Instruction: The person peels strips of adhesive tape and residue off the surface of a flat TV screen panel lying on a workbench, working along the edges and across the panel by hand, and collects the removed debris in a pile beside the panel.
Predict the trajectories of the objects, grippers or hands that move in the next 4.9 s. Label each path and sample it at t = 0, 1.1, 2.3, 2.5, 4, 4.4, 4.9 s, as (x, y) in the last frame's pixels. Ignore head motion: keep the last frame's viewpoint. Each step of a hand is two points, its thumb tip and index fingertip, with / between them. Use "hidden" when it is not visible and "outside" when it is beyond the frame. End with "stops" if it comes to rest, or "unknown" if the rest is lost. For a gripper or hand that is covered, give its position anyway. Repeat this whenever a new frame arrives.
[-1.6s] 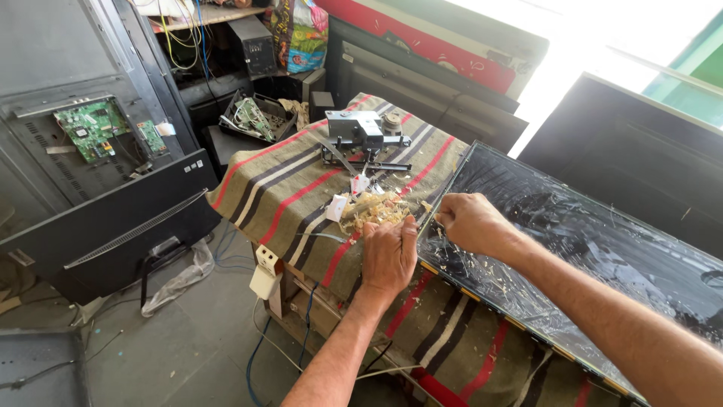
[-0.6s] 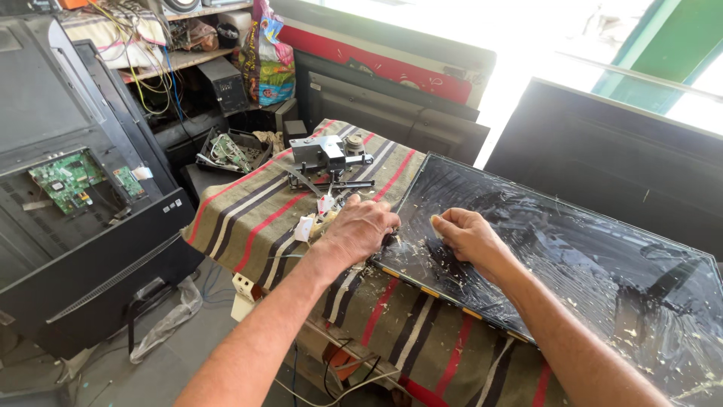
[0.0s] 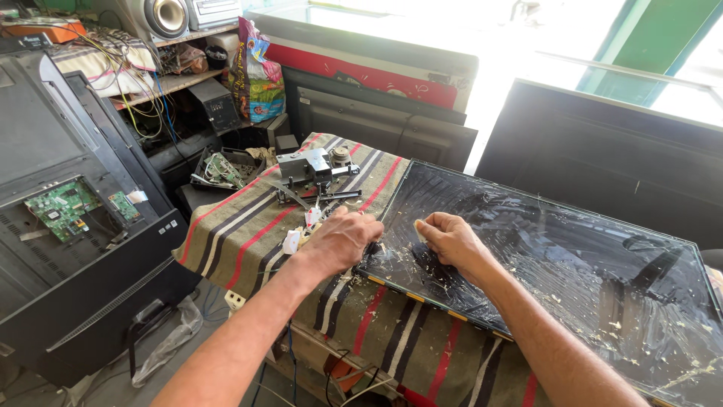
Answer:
small scraper blade: (418, 225) (420, 226) (468, 228) (433, 251) (457, 257) (475, 252) (510, 254)
left hand: (367, 228)/(372, 238) (325, 222)/(330, 227) (357, 239)/(365, 239) (362, 238)/(365, 236) (369, 245)/(366, 240) stops
right hand: (418, 223)/(419, 236) (420, 222)/(421, 234) (470, 228)/(467, 225) (439, 252)/(438, 248) (462, 255)/(464, 254) (480, 252)/(485, 251) (509, 255)/(508, 256)

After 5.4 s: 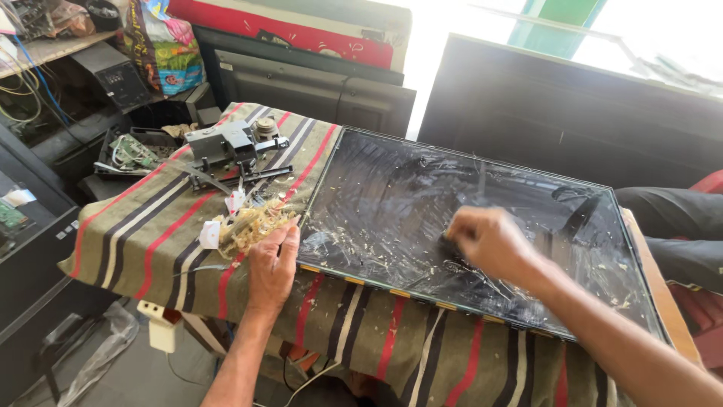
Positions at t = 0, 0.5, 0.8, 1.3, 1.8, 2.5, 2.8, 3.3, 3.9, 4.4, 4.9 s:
small scraper blade: (447, 235) (449, 251) (460, 261) (441, 274) (449, 269) (466, 269) (572, 289) (591, 293) (544, 292) (585, 304) (617, 301)
right hand: (452, 233)/(453, 232) (462, 248)/(458, 246) (471, 258)/(469, 256) (455, 273)/(452, 272) (459, 270)/(461, 271) (469, 265)/(474, 272) (575, 286)/(580, 292) (586, 288)/(591, 294) (556, 288)/(561, 291) (594, 303)/(599, 303) (624, 305)/(625, 304)

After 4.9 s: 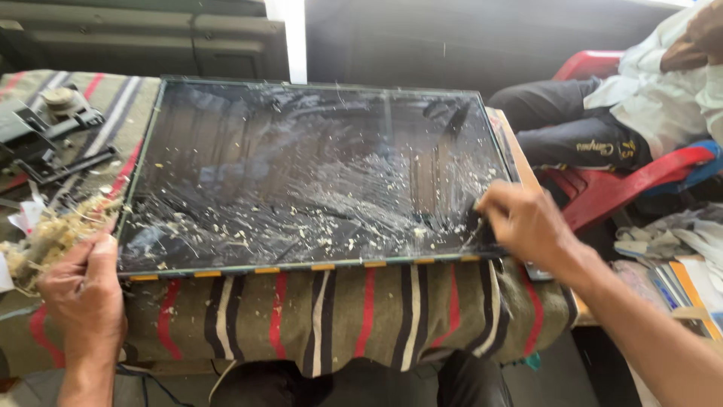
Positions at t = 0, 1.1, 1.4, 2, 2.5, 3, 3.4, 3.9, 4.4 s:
small scraper blade: (477, 207) (485, 230) (490, 216) (483, 184) (481, 165) (481, 174) (522, 206) (521, 218) (502, 182)
right hand: (483, 210)/(483, 208) (492, 226)/(491, 223) (495, 216)/(498, 214) (485, 186)/(486, 187) (476, 166)/(479, 167) (478, 172)/(483, 175) (522, 214)/(530, 208) (524, 223)/(524, 213) (506, 184)/(505, 178)

